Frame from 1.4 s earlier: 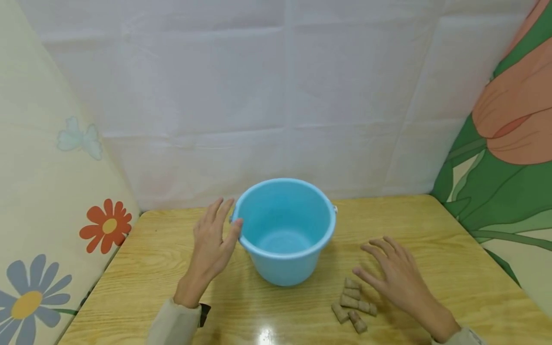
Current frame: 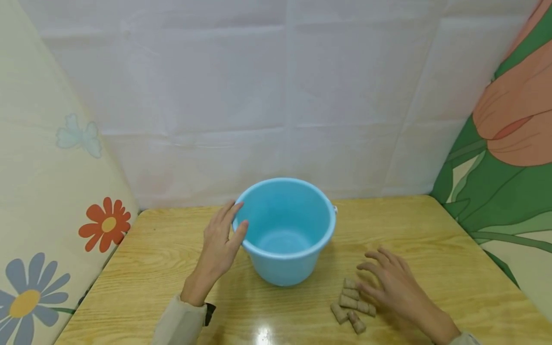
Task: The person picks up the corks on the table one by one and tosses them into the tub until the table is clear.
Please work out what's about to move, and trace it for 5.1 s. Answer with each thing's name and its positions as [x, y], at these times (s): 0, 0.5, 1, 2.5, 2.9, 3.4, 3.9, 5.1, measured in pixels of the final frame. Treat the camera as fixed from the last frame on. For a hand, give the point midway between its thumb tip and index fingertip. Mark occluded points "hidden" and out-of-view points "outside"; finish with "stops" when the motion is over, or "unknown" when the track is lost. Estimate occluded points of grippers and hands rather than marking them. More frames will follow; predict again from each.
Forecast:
tan cork: [352, 284] [352, 284] [352, 284] [358, 240] [354, 231] [343, 223] [329, 218] [313, 217]
right hand: [360, 281] [360, 291] [362, 294] [370, 248] [366, 238] [355, 229] [341, 224] [324, 223]

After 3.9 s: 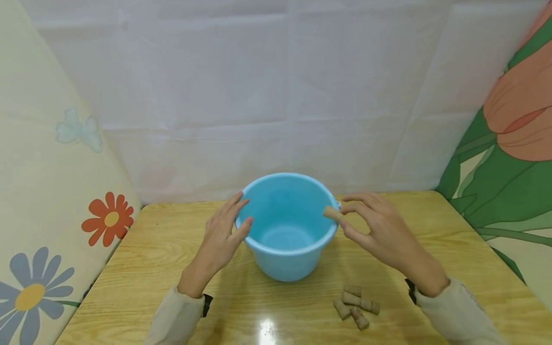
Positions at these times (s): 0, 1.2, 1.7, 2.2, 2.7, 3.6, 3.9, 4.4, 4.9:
tan cork: [333, 215] [316, 214] [313, 216] [312, 217] [316, 224] hidden hidden hidden hidden
right hand: [345, 221] [327, 220] [325, 222] [324, 223] [328, 229] [327, 224] [341, 226] [360, 249] [367, 276]

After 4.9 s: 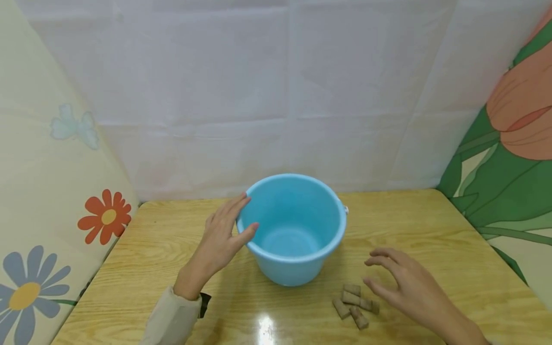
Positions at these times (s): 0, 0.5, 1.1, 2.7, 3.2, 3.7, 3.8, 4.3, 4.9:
tan cork with dark markings: [369, 306] [369, 306] [369, 306] [373, 300] [374, 273] [370, 251] [370, 247] [365, 233] [347, 221]
right hand: [368, 276] [374, 296] [377, 310] [382, 310] [385, 283] [382, 258] [382, 254] [377, 238] [361, 227]

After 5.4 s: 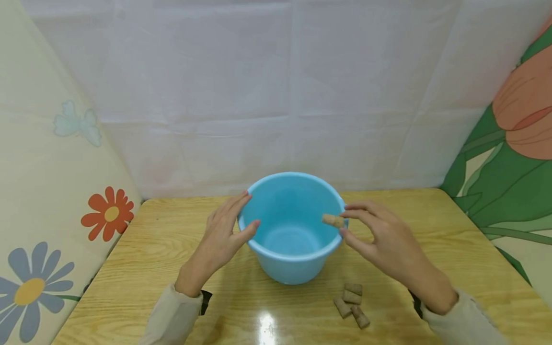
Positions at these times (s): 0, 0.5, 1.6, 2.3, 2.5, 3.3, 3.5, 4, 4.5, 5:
tan cork with dark markings: [333, 220] [325, 220] [325, 241] [303, 231] stops
right hand: [346, 226] [339, 226] [334, 225] [349, 228] [355, 230] [369, 245] [370, 248] [369, 261] [366, 277] [364, 283]

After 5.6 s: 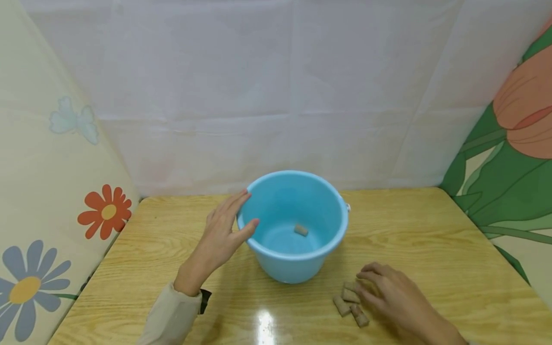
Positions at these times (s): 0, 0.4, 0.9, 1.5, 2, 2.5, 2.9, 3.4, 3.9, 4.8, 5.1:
tan cork: [352, 286] [352, 286] [352, 286] [354, 285] [358, 277] [365, 265] [368, 256] [370, 240] [364, 222] [336, 221] [328, 222]
right hand: [359, 287] [361, 292] [361, 293] [365, 289] [370, 283] [377, 272] [380, 263] [381, 248] [375, 228] [347, 226] [340, 227]

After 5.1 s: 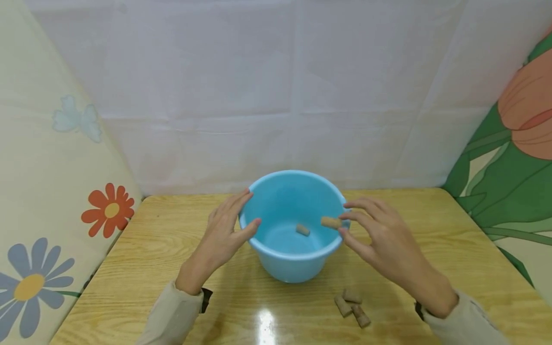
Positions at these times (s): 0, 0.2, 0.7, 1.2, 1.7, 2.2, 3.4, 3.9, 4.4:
tan cork: [331, 222] [329, 223] [325, 223] [321, 222] [325, 233] hidden hidden hidden hidden
right hand: [342, 228] [339, 227] [338, 228] [336, 229] [335, 228] [336, 228] [356, 237] [360, 248] [358, 263]

